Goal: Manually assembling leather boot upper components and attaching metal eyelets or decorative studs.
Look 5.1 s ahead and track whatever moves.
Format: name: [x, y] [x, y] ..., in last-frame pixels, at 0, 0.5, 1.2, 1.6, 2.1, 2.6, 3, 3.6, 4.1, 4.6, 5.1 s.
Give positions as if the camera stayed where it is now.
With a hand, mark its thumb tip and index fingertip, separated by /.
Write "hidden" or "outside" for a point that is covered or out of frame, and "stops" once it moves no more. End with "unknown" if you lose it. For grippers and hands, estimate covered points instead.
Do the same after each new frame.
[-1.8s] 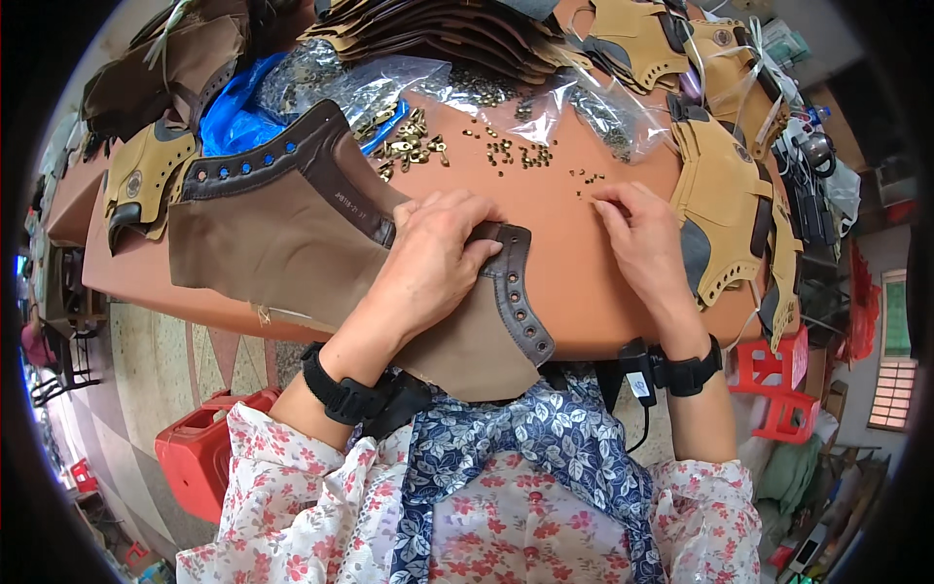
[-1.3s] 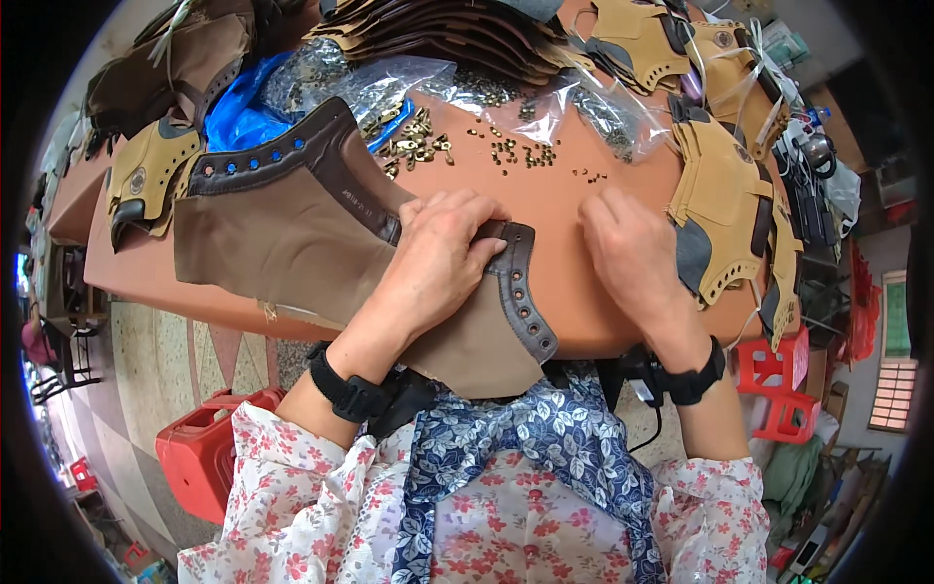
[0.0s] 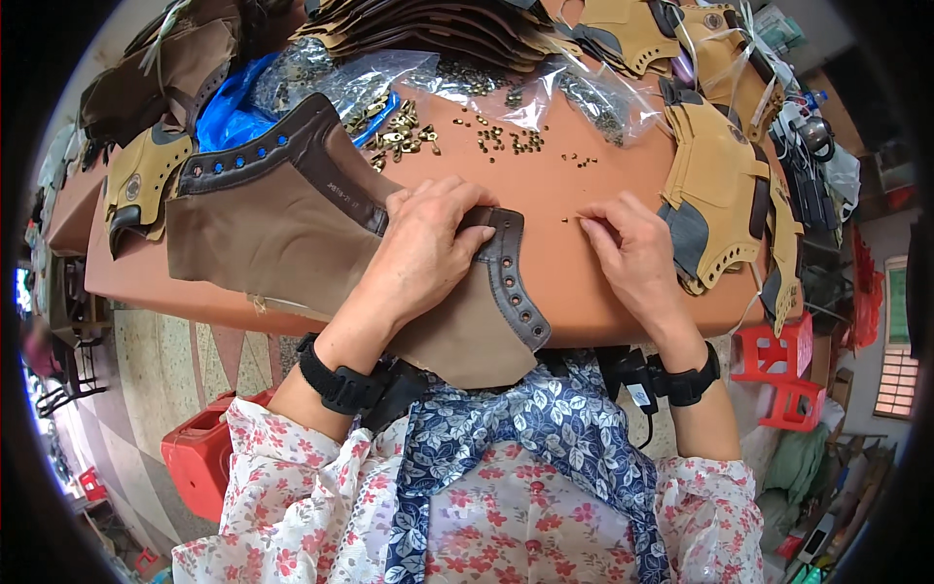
tan boot upper with brown lining: [343, 254] [343, 255] [345, 257] [346, 257] [344, 260] [345, 260] [346, 258] [351, 250] [471, 314] [495, 327] [500, 331]
small brass stud: [565, 220] [563, 222] [508, 244] [509, 241] hidden hidden hidden hidden hidden hidden hidden
small brass stud: hidden hidden hidden hidden hidden hidden hidden hidden hidden [599, 163] [635, 148]
left hand: [483, 230]/[485, 206] [481, 235]/[487, 204] [484, 234]/[487, 206] [485, 236]/[488, 208] [478, 232]/[481, 214] [485, 238]/[486, 214] [486, 237]/[484, 217] [459, 239]/[468, 194] [367, 243]/[375, 190] [382, 264]/[390, 220] [413, 233]/[423, 212]
right hand: [586, 223]/[585, 215] [574, 224]/[580, 222] [517, 249]/[526, 247] [517, 248]/[526, 246] [514, 238]/[522, 225] [514, 244]/[516, 242] [514, 246]/[514, 242] [528, 255]/[533, 253] [631, 280]/[632, 286] [607, 166]/[605, 156] [643, 153]/[645, 156]

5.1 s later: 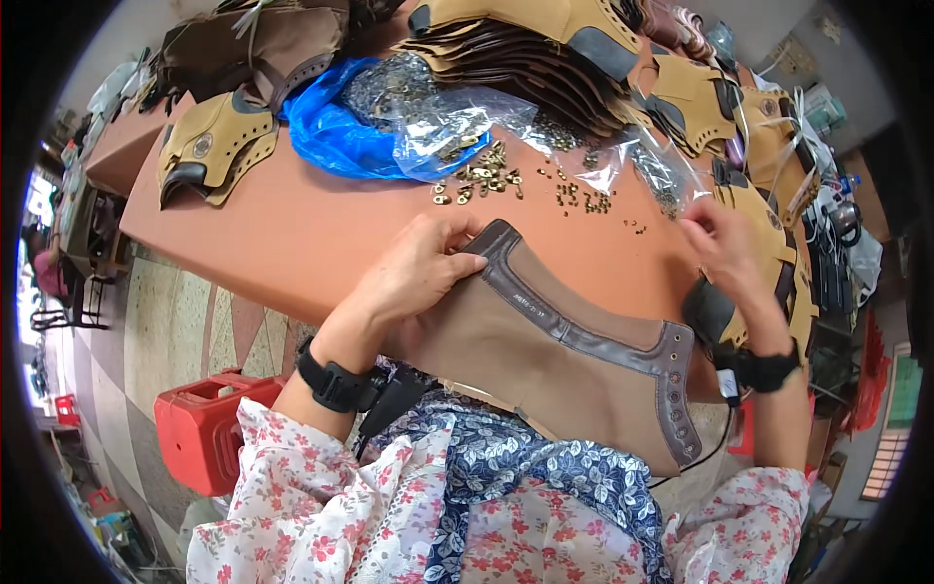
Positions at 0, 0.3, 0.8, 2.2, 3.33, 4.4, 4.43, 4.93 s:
tan boot upper with brown lining: [540, 365] [539, 364] [523, 350] [537, 367] stops
small brass stud: [679, 219] [638, 326] [512, 245] hidden hidden hidden hidden hidden
right hand: [685, 224]/[686, 227] [647, 328]/[648, 315] [521, 248]/[529, 243] [556, 237]/[561, 235] [646, 234]/[642, 233] [651, 238]/[648, 233] [653, 240]/[650, 234] [644, 242]/[643, 239]

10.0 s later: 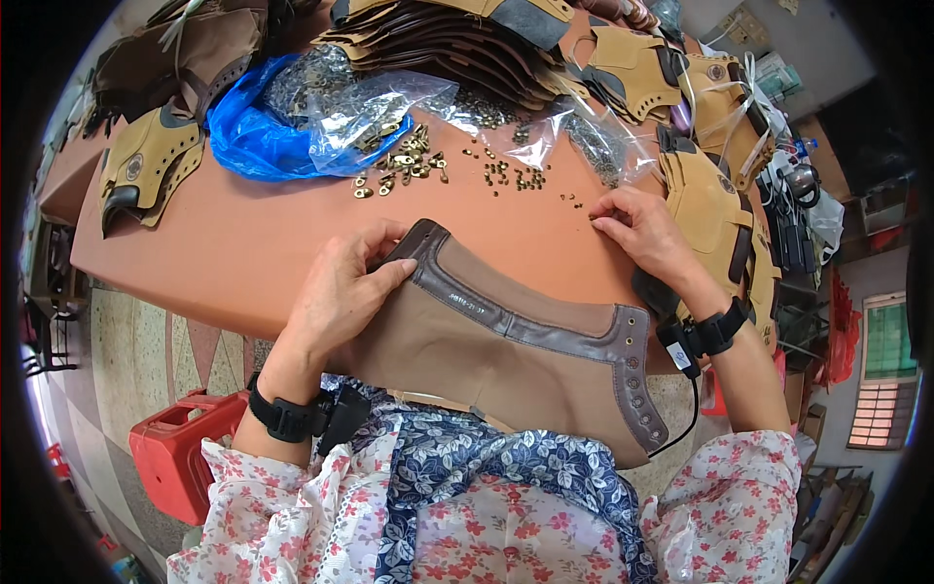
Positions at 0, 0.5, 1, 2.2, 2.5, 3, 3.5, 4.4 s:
tan boot upper with brown lining: [493, 361] [493, 361] [492, 361] [482, 365] [470, 353] stops
small brass stud: [591, 219] [598, 213] [597, 217] [586, 255] [448, 256] [431, 253] hidden hidden
right hand: [600, 222]/[597, 213] [603, 215]/[604, 212] [613, 216]/[614, 210] [587, 248]/[590, 247] [457, 255]/[468, 252] [439, 251]/[449, 247] [444, 238]/[450, 219] [444, 253]/[448, 252]

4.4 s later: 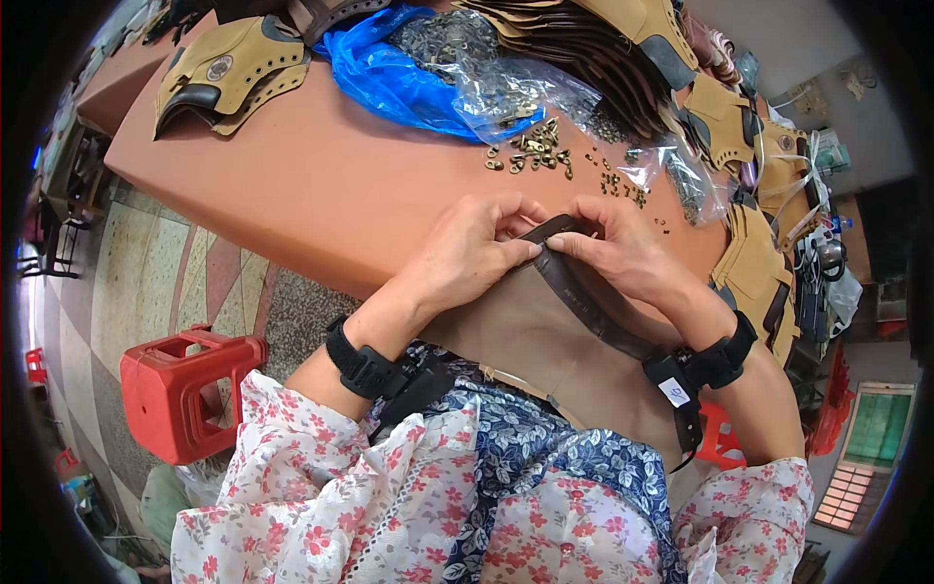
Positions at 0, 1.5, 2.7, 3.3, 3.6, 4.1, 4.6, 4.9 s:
tan boot upper with brown lining: [555, 336] [567, 357] [651, 334] [619, 166] [612, 224] [744, 303] [751, 279] [749, 282]
left hand: [533, 250]/[541, 222] [532, 236]/[533, 231] [559, 264]/[555, 271] [605, 231]/[601, 187] [591, 261]/[584, 236] [501, 239]/[504, 225] stops
right hand: [557, 242]/[555, 242] [656, 253]/[651, 225] [741, 316]/[738, 291] [815, 257]/[785, 219] [675, 279]/[669, 237] [765, 339]/[773, 306] [775, 291]/[776, 279] [774, 298]/[776, 282]

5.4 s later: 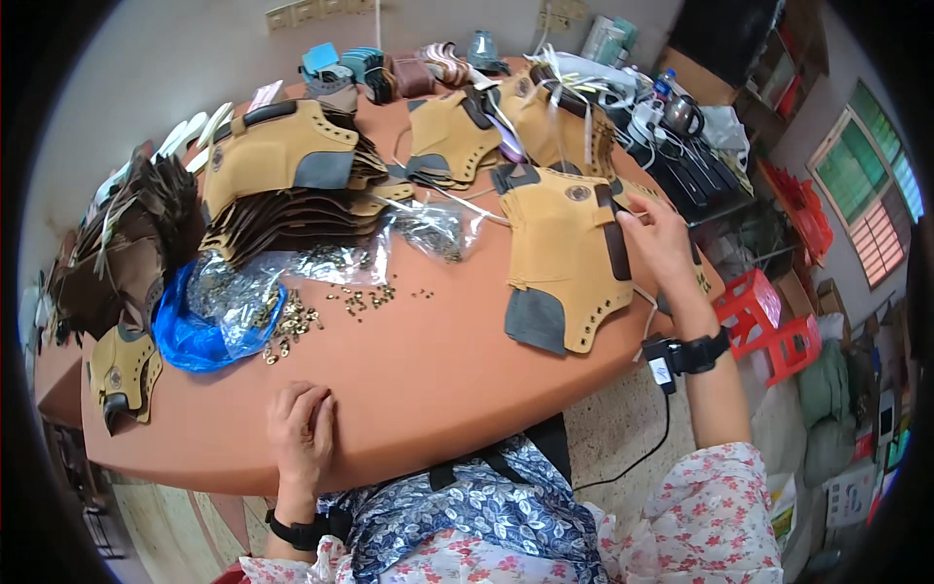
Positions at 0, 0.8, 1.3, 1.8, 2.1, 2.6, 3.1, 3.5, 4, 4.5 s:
small bunch of tan boot uppers: [452, 134] [452, 134] [439, 133] [433, 133] [433, 135] [422, 94] [433, 71] [463, 16] outside outside
loose tan and brown boot uppers: hidden hidden hidden hidden hidden [455, 183] [450, 176] [455, 147] [491, 149] [503, 167]
left hand: [326, 403]/[322, 393] [314, 429]/[302, 406] [313, 435]/[300, 412] [312, 434]/[299, 411] [313, 434]/[299, 411] [312, 429]/[300, 407] [310, 422]/[299, 403] [309, 424]/[299, 405] [309, 423]/[298, 404] [308, 415]/[297, 398]
right hand: [619, 216]/[627, 198] [490, 147]/[509, 132] [481, 139]/[495, 130] [469, 126]/[480, 122] [469, 128]/[483, 129] [477, 102]/[475, 96] [498, 79]/[499, 68] [540, 45]/[535, 26] [557, 14]/outside outside

